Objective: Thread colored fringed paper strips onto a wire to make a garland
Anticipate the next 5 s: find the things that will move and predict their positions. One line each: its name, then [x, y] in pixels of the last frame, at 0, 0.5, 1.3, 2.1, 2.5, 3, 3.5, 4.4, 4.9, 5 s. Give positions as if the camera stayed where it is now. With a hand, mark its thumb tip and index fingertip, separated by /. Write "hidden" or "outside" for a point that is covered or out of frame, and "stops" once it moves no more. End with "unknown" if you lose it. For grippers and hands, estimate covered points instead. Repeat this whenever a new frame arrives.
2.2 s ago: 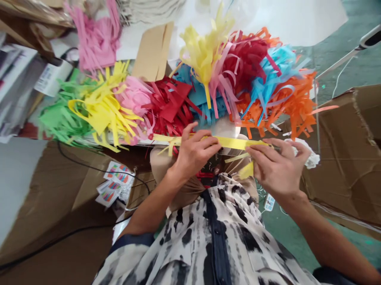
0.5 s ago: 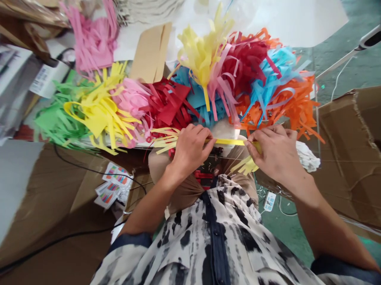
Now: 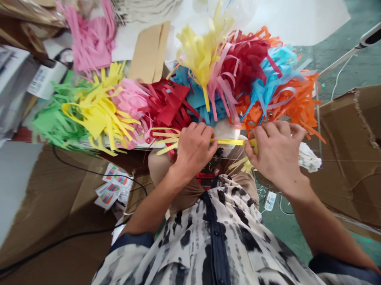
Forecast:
yellow fringed paper strip: [229, 142] [224, 142] [230, 141] [233, 142] [229, 141] [226, 142] [229, 141] [219, 178] [205, 161] [200, 162]
left hand: [216, 138]/[215, 137] [198, 143]/[206, 145] [223, 139]/[220, 140] [222, 141]/[231, 143] [208, 144]/[215, 145] [221, 141]/[220, 143] [225, 144]/[222, 147] [243, 151]/[231, 147] [227, 131]/[217, 127] [224, 129]/[215, 126]
right hand: [247, 140]/[248, 140] [259, 152]/[249, 149] [244, 142]/[245, 144] [245, 142]/[240, 144] [252, 143]/[246, 143] [235, 140]/[235, 146] unknown

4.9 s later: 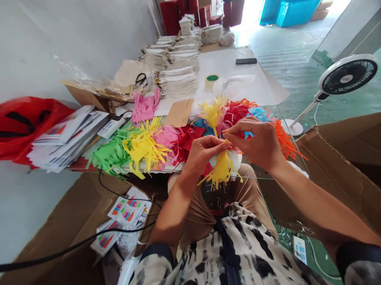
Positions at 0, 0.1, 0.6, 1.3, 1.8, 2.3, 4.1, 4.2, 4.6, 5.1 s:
yellow fringed paper strip: [222, 165] [222, 166] [216, 169] [213, 172] [209, 167] [213, 166] hidden hidden [212, 116] [212, 116]
left hand: [233, 146]/[227, 147] [231, 145]/[226, 147] [210, 147]/[210, 145] [205, 139]/[210, 143] [195, 134]/[198, 140] [211, 140]/[211, 143] [139, 135]/[142, 133] [107, 144]/[112, 144] [104, 155]/[102, 157] [109, 156]/[110, 158]
right hand: [226, 135]/[225, 139] [225, 135]/[226, 138] [198, 102]/[200, 104] [200, 114]/[202, 110] [202, 83]/[203, 85] [212, 132]/[215, 133] unknown

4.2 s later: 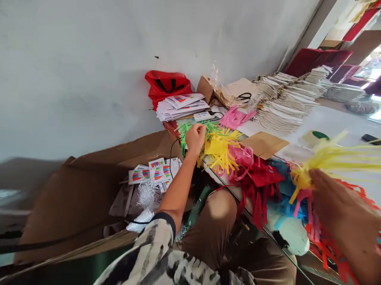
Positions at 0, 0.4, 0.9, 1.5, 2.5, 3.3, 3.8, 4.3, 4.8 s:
green fringed paper strip: hidden hidden hidden [194, 132] [196, 133] [202, 126] [235, 141] [313, 175] [315, 240]
left hand: [205, 129]/[207, 130] [190, 130]/[188, 130] [195, 134]/[195, 136] [194, 133]/[193, 133] [193, 132]/[194, 131] [195, 134]/[192, 131] [192, 135]/[192, 130] [229, 152]/[231, 150] [324, 280]/[334, 270]

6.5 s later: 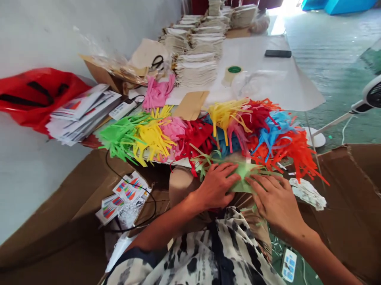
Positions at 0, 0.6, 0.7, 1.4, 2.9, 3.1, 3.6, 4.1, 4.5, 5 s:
green fringed paper strip: [241, 174] [240, 172] [240, 172] [239, 170] [248, 170] [248, 170] [237, 169] [247, 171] [246, 173] [240, 172]
left hand: [233, 192]/[241, 179] [230, 175]/[229, 177] [230, 172]/[227, 174] [230, 166]/[230, 163] [242, 189]/[250, 178] [242, 189]/[250, 179] [218, 178]/[220, 177] [249, 192]/[249, 175] [240, 188]/[245, 174] [232, 176]/[234, 177]
right hand: [253, 189]/[246, 179] [254, 181]/[254, 185] [255, 177]/[254, 179] [251, 170]/[254, 172] [270, 187]/[268, 179] [260, 189]/[255, 177] [255, 187]/[251, 176] [254, 182]/[251, 173] [255, 183]/[251, 172] [255, 182]/[249, 180]

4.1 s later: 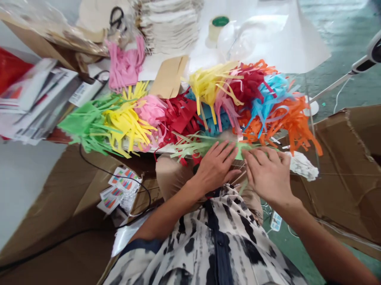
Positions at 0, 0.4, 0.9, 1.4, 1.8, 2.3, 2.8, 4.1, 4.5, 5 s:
green fringed paper strip: [239, 150] [238, 153] [232, 153] [232, 151] [231, 151] [240, 152] [231, 150] [233, 150] [234, 149] [237, 150]
left hand: [241, 172]/[242, 154] [232, 169]/[237, 154] [223, 158]/[225, 158] [220, 148]/[216, 149] [219, 149]/[216, 150] [233, 156]/[237, 156] [206, 151]/[210, 154] [223, 148]/[218, 149] [226, 145]/[228, 142] [226, 154]/[234, 153]
right hand: [247, 161]/[243, 152] [248, 163]/[243, 151] [247, 162]/[242, 159] [246, 153]/[249, 154] [245, 151]/[249, 155] [252, 156]/[247, 149] [255, 164]/[249, 158] [247, 151]/[249, 153] [245, 149]/[244, 147] [249, 159]/[242, 151]

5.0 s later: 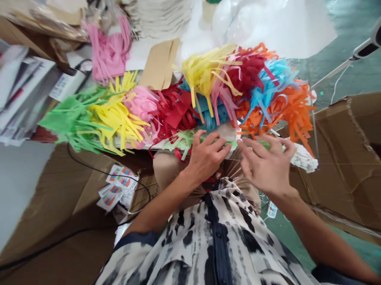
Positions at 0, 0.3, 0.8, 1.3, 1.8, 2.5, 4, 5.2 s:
green fringed paper strip: [235, 144] [224, 144] [234, 144] [234, 143] [231, 142] [238, 145] [212, 184] [187, 163]
left hand: [224, 149]/[232, 148] [201, 148]/[210, 147] [227, 144]/[226, 144] [229, 143]/[226, 143] [221, 140]/[217, 141] [221, 151]/[231, 146] [231, 173]/[229, 165] [200, 159]/[205, 149]
right hand: [248, 153]/[240, 145] [243, 152]/[238, 147] [242, 147]/[238, 144] [242, 144]/[242, 144] [245, 142]/[248, 145] [255, 146]/[247, 142] [241, 148]/[236, 151] [200, 35]/[203, 42]

